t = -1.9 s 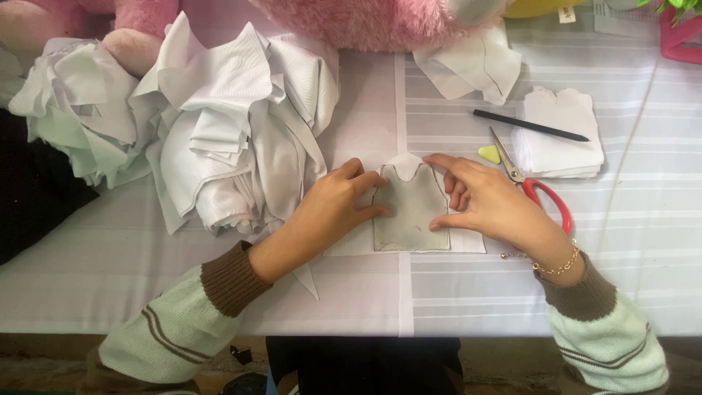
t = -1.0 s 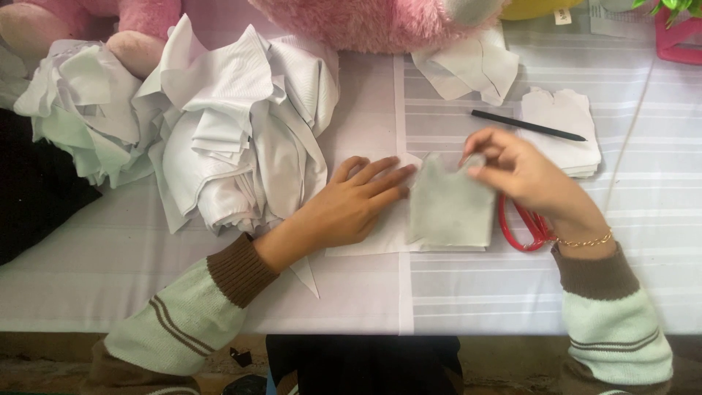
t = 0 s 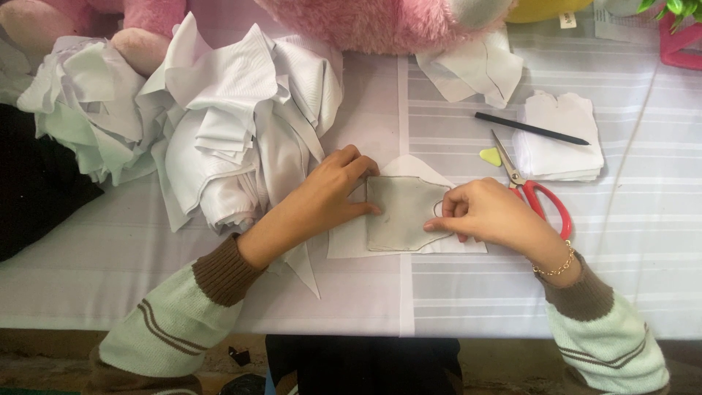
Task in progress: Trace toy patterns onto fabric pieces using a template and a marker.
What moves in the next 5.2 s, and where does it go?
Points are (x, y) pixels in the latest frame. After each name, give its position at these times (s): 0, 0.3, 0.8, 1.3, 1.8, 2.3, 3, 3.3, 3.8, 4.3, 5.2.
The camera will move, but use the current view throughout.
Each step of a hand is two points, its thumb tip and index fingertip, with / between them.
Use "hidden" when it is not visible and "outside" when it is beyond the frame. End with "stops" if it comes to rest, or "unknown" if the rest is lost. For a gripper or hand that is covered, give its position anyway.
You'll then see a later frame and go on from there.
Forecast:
grey vest-shaped template: (406, 214) (410, 215) (414, 216) (417, 215) (418, 215) (417, 214) (416, 213) (418, 214) (440, 248) (480, 181) (480, 169)
white fabric piece: (358, 236) (358, 236) (358, 236) (358, 236) (358, 236) (358, 236) (358, 236) (416, 169) (392, 247) (410, 209) (412, 153)
left hand: (374, 211)/(374, 172) (376, 216)/(373, 173) (375, 213)/(373, 180) (375, 208)/(373, 173) (379, 211)/(385, 184) (385, 219)/(385, 187) (387, 219)/(390, 190) (403, 221)/(399, 187) (409, 220)/(429, 204) (376, 180)/(394, 184) (382, 156)/(399, 138)
right hand: (428, 230)/(448, 232) (433, 228)/(450, 229) (463, 172)/(476, 209) (440, 222)/(463, 210) (468, 173)/(478, 180) (455, 202)/(473, 192) (434, 213)/(456, 195) (438, 211)/(440, 188) (455, 218)/(442, 204) (514, 145)/(496, 127) (453, 179)/(440, 168)

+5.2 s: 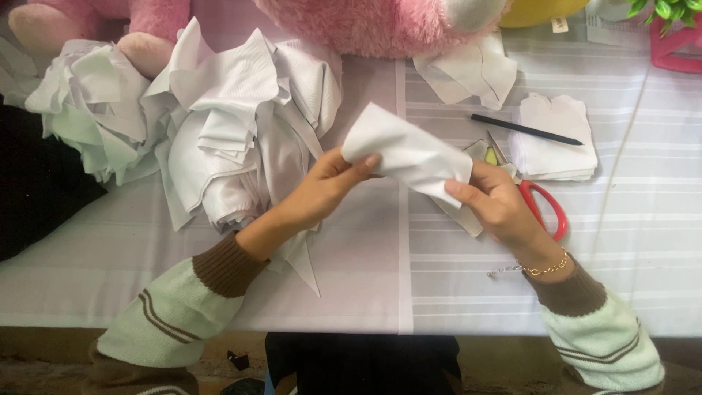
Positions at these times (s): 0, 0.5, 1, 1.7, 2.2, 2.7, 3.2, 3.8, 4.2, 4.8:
grey vest-shaped template: (475, 162) (475, 162) (475, 162) (473, 160) (410, 200) (407, 211) (409, 214) (409, 227) (404, 232) (398, 244)
white fabric piece: (408, 156) (392, 173) (395, 197) (401, 210) (405, 259) (405, 259) (396, 268) (405, 278) (409, 290) (409, 290)
left hand: (379, 160)/(396, 143) (362, 183)/(368, 140) (377, 232)/(380, 231) (407, 279)/(398, 274) (359, 175)/(380, 166) (373, 193)/(379, 195) (375, 198)/(375, 202) (375, 201)/(376, 207) (365, 195)/(381, 189) (370, 201)/(385, 192)
right hand: (449, 183)/(436, 172) (423, 215)/(427, 156) (441, 243)/(421, 211) (479, 190)/(474, 175) (421, 238)/(424, 238) (419, 253)/(419, 230) (426, 301)/(439, 286) (412, 279)/(415, 269) (406, 274)/(394, 217) (399, 289)/(387, 229)

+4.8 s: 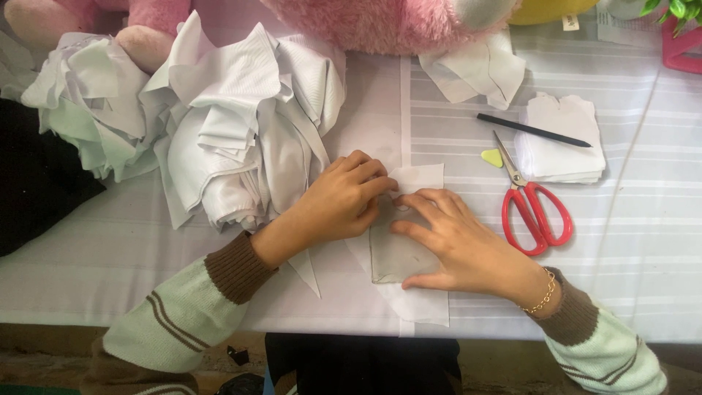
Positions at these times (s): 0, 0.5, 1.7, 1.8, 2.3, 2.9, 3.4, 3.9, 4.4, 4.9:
grey vest-shaped template: (404, 246) (422, 229) (485, 174) (483, 178) (461, 280) (419, 235) stops
white fabric piece: (415, 298) (382, 207) (418, 251) (416, 252) (424, 290) stops
left hand: (374, 199)/(389, 191) (404, 303)/(405, 277) (414, 236)/(421, 228) (401, 217)/(421, 197) (414, 241)/(415, 169) (391, 200)/(395, 183) (390, 202)/(393, 180) (398, 219)/(394, 181) (386, 250)/(398, 184) (377, 252)/(398, 185)
right hand: (402, 289)/(390, 228) (424, 248)/(429, 186) (524, 141)/(533, 113) (526, 143)/(527, 120) (441, 231)/(416, 235) (441, 202)/(431, 179) (438, 204)/(430, 178) (420, 234)/(428, 188) (421, 244)/(426, 185) (422, 245)/(426, 186)

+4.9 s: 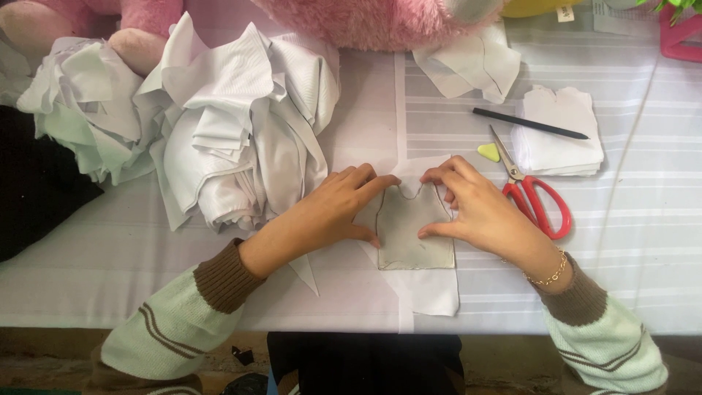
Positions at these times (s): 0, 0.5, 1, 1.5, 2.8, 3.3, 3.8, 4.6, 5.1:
grey vest-shaped template: (416, 229) (416, 230) (415, 229) (416, 230) (422, 229) (424, 227) (431, 229) stops
black marker pen: (530, 123) (530, 123) (530, 123) (530, 123) (530, 123) (530, 123) (530, 123) (519, 187) (502, 195)
left hand: (375, 249)/(394, 182) (375, 251)/(391, 186) (376, 249)/(390, 185) (375, 250)/(389, 187) (409, 259)/(408, 240) (413, 267)/(417, 237) (422, 249)/(413, 241) (421, 254)/(428, 239) (421, 262)/(442, 242)
right hand: (420, 241)/(423, 181) (418, 242)/(426, 183) (421, 240)/(428, 183) (420, 241)/(428, 184) (453, 184)/(446, 179) (434, 234)/(429, 193) (485, 152)/(486, 156) (503, 177)/(496, 181) (485, 186)/(482, 191)

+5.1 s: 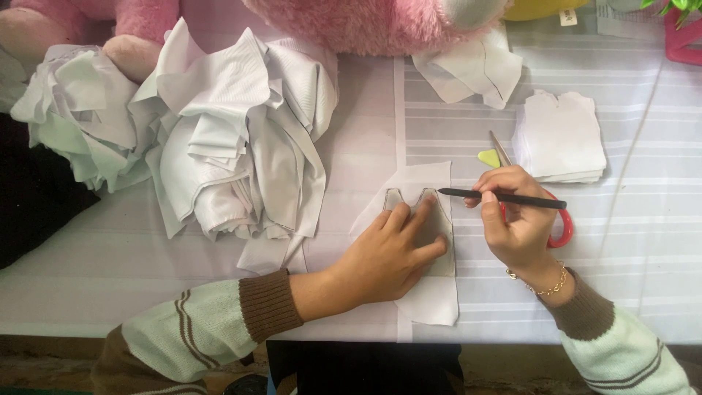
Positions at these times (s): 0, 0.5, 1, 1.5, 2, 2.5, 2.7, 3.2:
black marker pen: (502, 197) (500, 205) (499, 207) (497, 206) (502, 217) (506, 222) (509, 224) (503, 210)
right hand: (485, 189)/(483, 193) (484, 195)/(480, 203) (483, 197)/(477, 204) (484, 194)/(475, 203) (485, 205)/(477, 216) (489, 210)/(482, 224) (493, 211)/(484, 225) (488, 198)/(480, 208)

